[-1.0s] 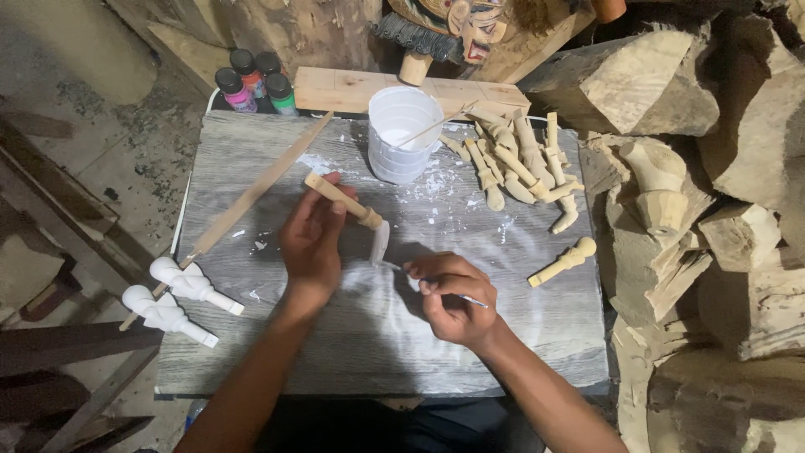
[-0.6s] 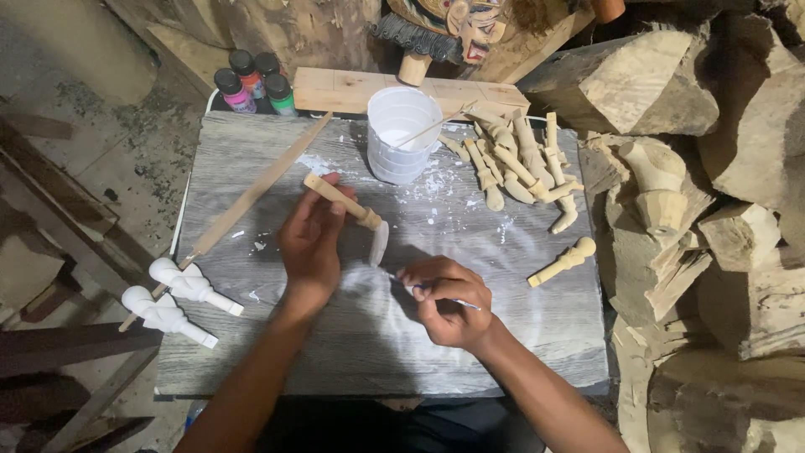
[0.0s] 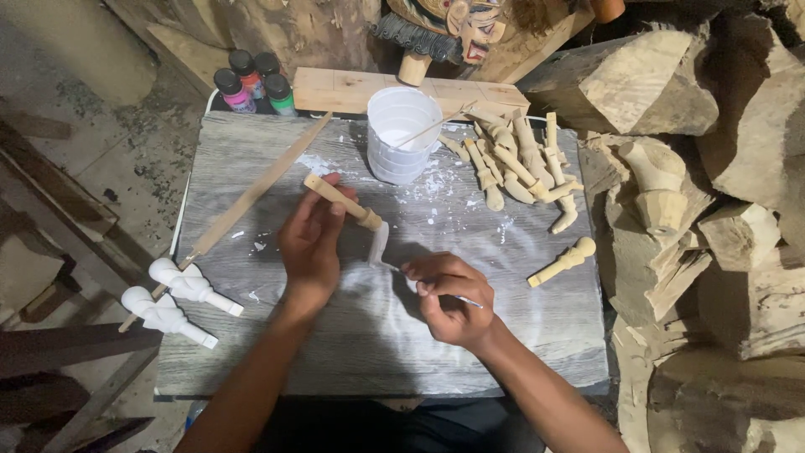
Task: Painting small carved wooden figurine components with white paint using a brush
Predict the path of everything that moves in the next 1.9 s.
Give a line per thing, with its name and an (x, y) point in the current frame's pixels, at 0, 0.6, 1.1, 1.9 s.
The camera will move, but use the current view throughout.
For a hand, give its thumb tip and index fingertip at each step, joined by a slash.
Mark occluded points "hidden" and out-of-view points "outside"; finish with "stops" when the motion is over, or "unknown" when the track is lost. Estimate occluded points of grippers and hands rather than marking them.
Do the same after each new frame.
thin paintbrush: (430, 283) (441, 271) (430, 284) (425, 290)
right hand: (418, 284)/(429, 292) (430, 270)/(438, 278) (414, 282)/(424, 291) (413, 291)/(419, 296)

